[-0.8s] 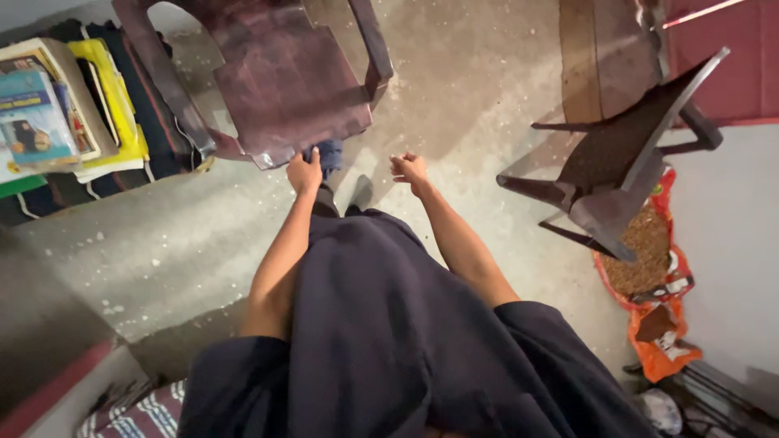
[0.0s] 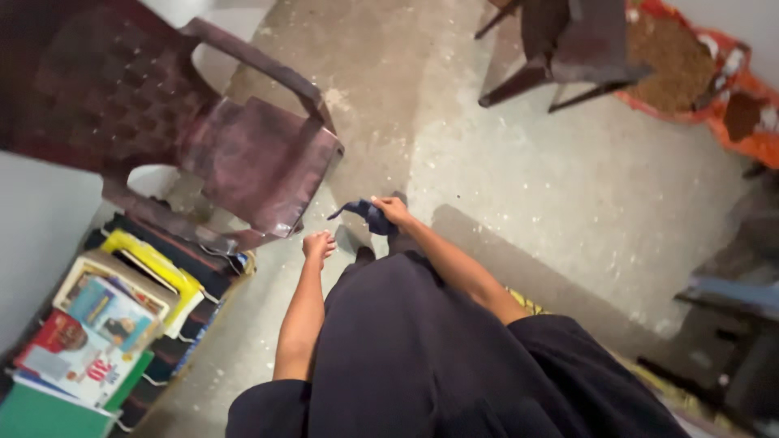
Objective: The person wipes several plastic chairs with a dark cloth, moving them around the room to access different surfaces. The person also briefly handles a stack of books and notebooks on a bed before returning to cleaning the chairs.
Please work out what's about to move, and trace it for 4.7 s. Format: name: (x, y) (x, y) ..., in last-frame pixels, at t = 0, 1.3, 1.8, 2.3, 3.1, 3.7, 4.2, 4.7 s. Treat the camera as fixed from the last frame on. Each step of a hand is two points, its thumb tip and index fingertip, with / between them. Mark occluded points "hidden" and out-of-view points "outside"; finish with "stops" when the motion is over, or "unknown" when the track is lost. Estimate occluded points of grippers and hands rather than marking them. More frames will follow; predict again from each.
dark blue cloth: (371, 215) (538, 171) (568, 146) (568, 112) (657, 120) (692, 92) (693, 45) (716, 19)
dark brown plastic armchair with woven back: (572, 43) (572, 43) (572, 43) (572, 43) (572, 8) (564, 8) outside outside
left hand: (331, 224)/(333, 226) (531, 151)/(526, 157) outside (477, 74)/(472, 79) (580, 48)/(554, 37) (575, 57)/(561, 67) (586, 49)/(576, 62) (671, 57)/(638, 60)
right hand: (367, 194)/(368, 201) (550, 157)/(543, 157) (580, 131)/(573, 136) (580, 97)/(574, 104) (671, 105)/(662, 111) (704, 77)/(695, 84) (697, 27)/(691, 33) (712, 1)/(706, 6)

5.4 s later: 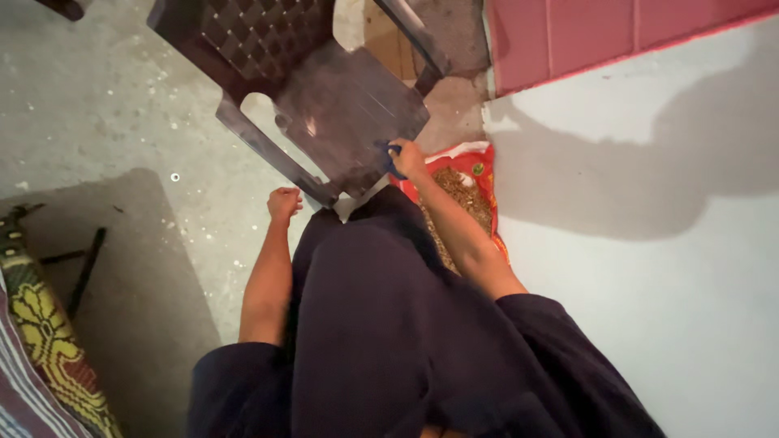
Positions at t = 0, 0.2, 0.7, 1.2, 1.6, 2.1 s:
dark blue cloth: (392, 159) (406, 118) (422, 20) (418, 38) (417, 42) (423, 51)
dark brown plastic armchair with woven back: (316, 88) (316, 88) (319, 66) (321, 63) (319, 62) (307, 47)
left hand: (301, 187)/(301, 190) (308, 176)/(300, 182) (322, 168)/(292, 183) (313, 154)/(304, 168) (308, 153)/(299, 172) (284, 148)/(264, 168)
right hand: (388, 149)/(390, 142) (400, 102)/(407, 96) (424, 5)/outside (411, 44)/(426, 34) (413, 45)/(425, 33) (415, 58)/(432, 48)

